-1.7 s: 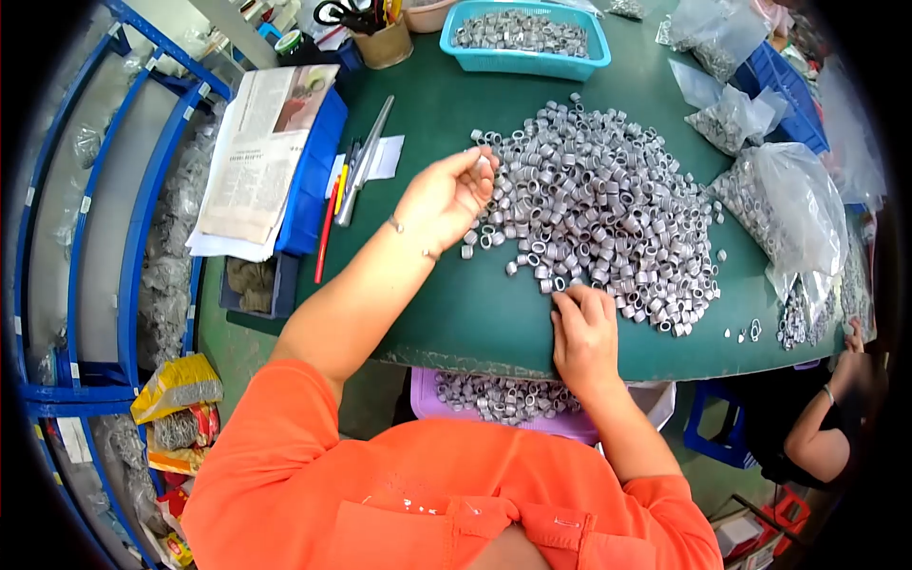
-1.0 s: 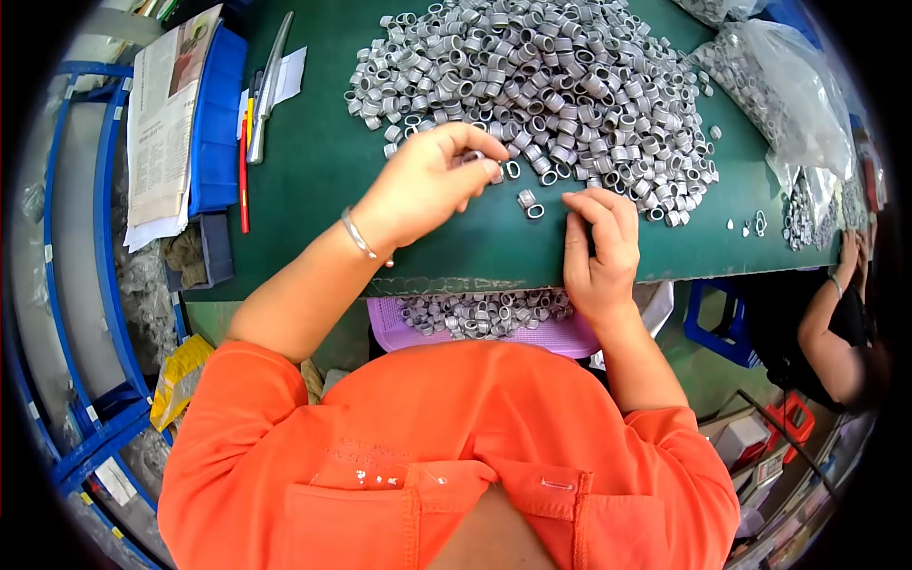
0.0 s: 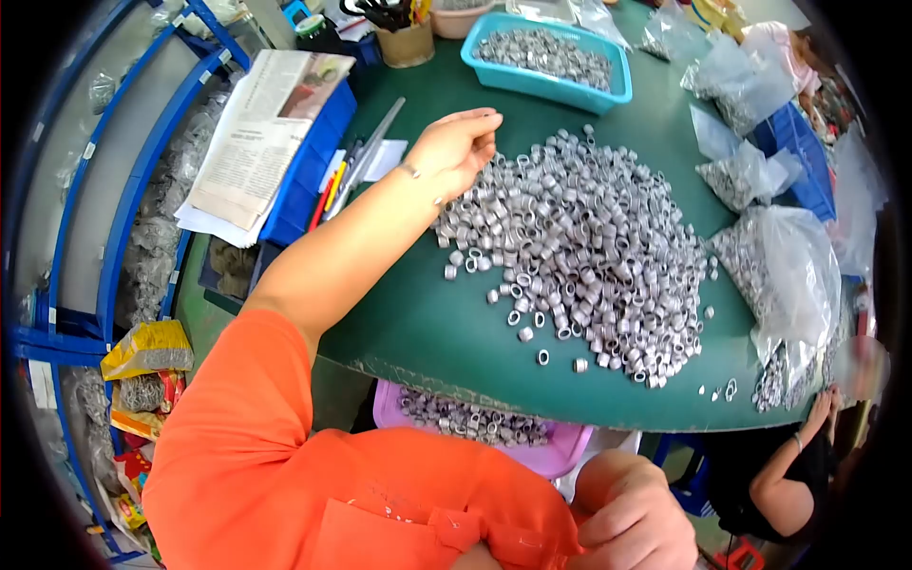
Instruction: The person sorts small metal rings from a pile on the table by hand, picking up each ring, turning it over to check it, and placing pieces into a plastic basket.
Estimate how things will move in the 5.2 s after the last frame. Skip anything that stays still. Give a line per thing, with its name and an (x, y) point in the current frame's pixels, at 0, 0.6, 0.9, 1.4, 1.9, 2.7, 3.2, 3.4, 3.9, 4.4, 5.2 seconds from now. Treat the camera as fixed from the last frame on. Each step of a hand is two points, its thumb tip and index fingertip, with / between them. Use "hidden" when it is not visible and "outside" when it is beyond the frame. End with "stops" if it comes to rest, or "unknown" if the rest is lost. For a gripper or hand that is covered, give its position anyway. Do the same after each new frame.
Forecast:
small metal ring: hidden hidden hidden (472, 345) (490, 364) (516, 377) (523, 380) (518, 384) (498, 418) hidden hidden
small metal ring: (526, 333) (526, 333) (526, 333) (526, 333) (526, 333) (532, 352) (525, 362) (521, 367) (512, 379) (521, 394) hidden
small metal ring: hidden hidden hidden hidden hidden hidden hidden hidden (495, 361) (487, 365) (475, 371)
small metal ring: hidden hidden hidden hidden (520, 343) (520, 343) (520, 343) (520, 343) (520, 343) (520, 343) (518, 362)
left hand: (494, 116)/(495, 115) (489, 156)/(478, 146) (479, 293)/(459, 239) (475, 361)/(475, 329) (479, 364)/(485, 357) (506, 381)/(514, 374) (516, 386)/(519, 364) (507, 386)/(513, 369) (481, 426)/(482, 423) (488, 373)/(490, 364) (461, 365)/(481, 354)
right hand: outside (540, 569)/outside (516, 365)/(511, 332) (565, 373)/(564, 356) (555, 375)/(564, 365) (533, 368)/(540, 355) (524, 387)/(548, 365) (518, 393)/(528, 372) (522, 416)/(520, 414) (516, 399)/(527, 382) (493, 363)/(490, 348)

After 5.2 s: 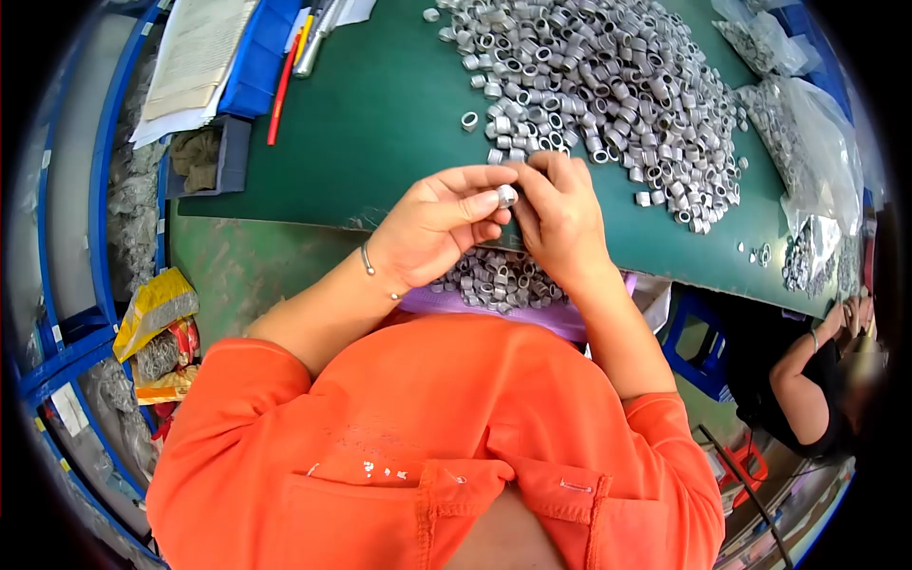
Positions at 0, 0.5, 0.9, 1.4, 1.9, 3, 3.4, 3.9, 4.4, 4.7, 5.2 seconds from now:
small metal ring: (553, 190) (553, 204) (556, 205) (563, 223) (529, 252) hidden hidden hidden hidden hidden hidden
small metal ring: hidden hidden hidden hidden hidden (516, 158) (516, 158) (564, 188) (556, 208) (542, 204) (486, 181)
left hand: (487, 192)/(509, 178) (497, 197)/(516, 185) (501, 205)/(514, 191) (524, 239)/(529, 217) (516, 261)/(519, 245) outside (544, 33)/(543, 25) (542, 189)/(547, 168) (539, 205)/(550, 194) (527, 196)/(536, 185) (520, 180)/(521, 176)
right hand: (523, 194)/(519, 172) (556, 208)/(557, 194) (560, 213)/(564, 197) (570, 239)/(574, 205) (557, 228)/(550, 216) (537, 173)/(544, 144) (585, 198)/(594, 171) (565, 204)/(576, 182) (562, 224)/(606, 192) (590, 214)/(597, 203) (578, 213)/(588, 186)

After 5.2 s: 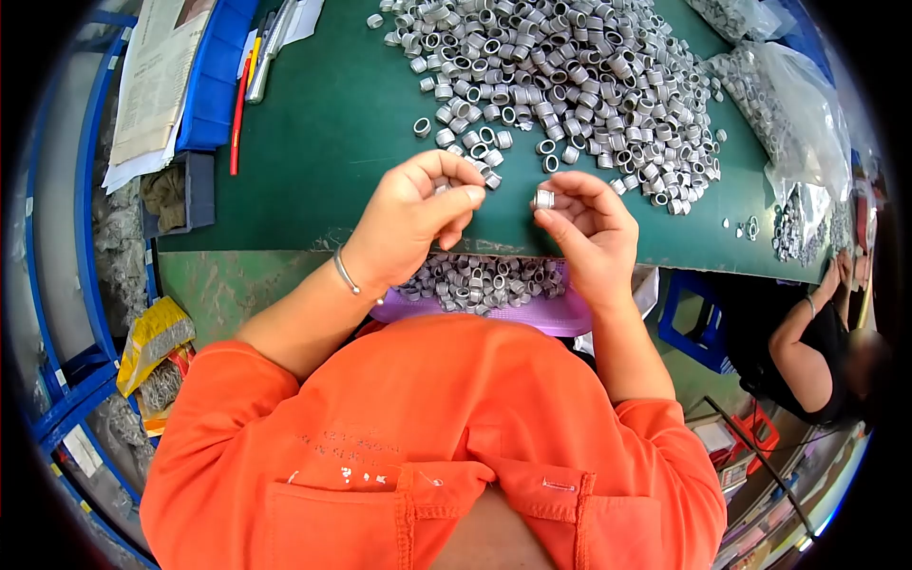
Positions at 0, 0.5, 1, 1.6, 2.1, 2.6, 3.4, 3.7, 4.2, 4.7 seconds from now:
small metal ring: (442, 190) (474, 233) (450, 216) (441, 246) hidden hidden (446, 213) (466, 226) (459, 254) (430, 239)
small metal ring: (543, 199) (513, 251) hidden hidden hidden hidden hidden hidden hidden hidden
small metal ring: (550, 162) (550, 162) (540, 190) (519, 203) hidden hidden hidden hidden hidden hidden
small metal ring: (546, 147) (546, 147) (546, 147) (543, 149) (567, 198) (562, 212) hidden hidden hidden hidden
small metal ring: (570, 155) (570, 155) (570, 155) (570, 155) (570, 155) (570, 155) (542, 187) (516, 223) (498, 262) hidden
small metal ring: hidden hidden hidden hidden hidden (494, 188) (494, 188) (494, 188) (494, 188) (507, 207)
left hand: (475, 186)/(477, 181) (510, 264)/(508, 239) (492, 233)/(487, 220) (474, 259)/(466, 253) (541, 226)/(547, 197) (506, 289)/(499, 257) (480, 208)/(484, 202) (513, 235)/(510, 209) (495, 279)/(484, 257) (472, 254)/(457, 237)
right hand: (542, 211)/(551, 182) (533, 242)/(528, 235) (542, 199)/(543, 175) (559, 165)/(550, 147) (573, 203)/(564, 181) (571, 221)/(564, 201) (551, 196)/(549, 176) (539, 218)/(528, 204) (512, 265)/(505, 245) (519, 210)/(509, 183)

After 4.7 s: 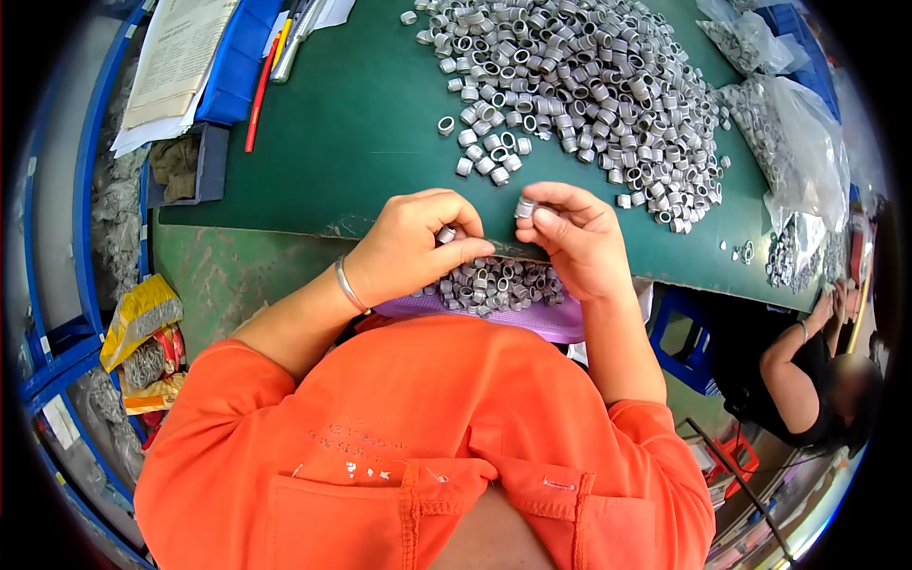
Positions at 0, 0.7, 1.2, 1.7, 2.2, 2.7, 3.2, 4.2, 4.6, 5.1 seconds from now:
small metal ring: (446, 234) (474, 240) (468, 230) (463, 220) (447, 256) (454, 223) (431, 189) (429, 203) (415, 194) (417, 194)
small metal ring: (524, 209) (527, 245) hidden hidden hidden hidden hidden hidden hidden hidden
small metal ring: (499, 175) (499, 175) (499, 175) (540, 213) hidden hidden hidden hidden hidden hidden
small metal ring: hidden hidden hidden (502, 181) (502, 181) (538, 207) hidden hidden hidden hidden
small metal ring: hidden hidden hidden hidden (479, 179) (479, 179) (479, 179) (518, 252) hidden hidden
small metal ring: hidden hidden hidden hidden hidden hidden (470, 159) (470, 159) (495, 178) (530, 207)
left hand: (485, 251)/(473, 234) (513, 259)/(512, 234) (469, 191)/(477, 165) (499, 225)/(503, 199) (477, 270)/(477, 254) (492, 230)/(484, 219) (456, 186)/(461, 160) (462, 200)/(462, 181) (444, 185)/(442, 178) (446, 185)/(442, 178)
right hand: (535, 214)/(527, 187) (540, 229)/(528, 236) (520, 178)/(519, 168) (561, 202)/(543, 198) (514, 199)/(523, 185) (553, 207)/(532, 191) (522, 219)/(509, 197) (532, 251)/(521, 225) (492, 202)/(489, 182) (539, 204)/(531, 193)

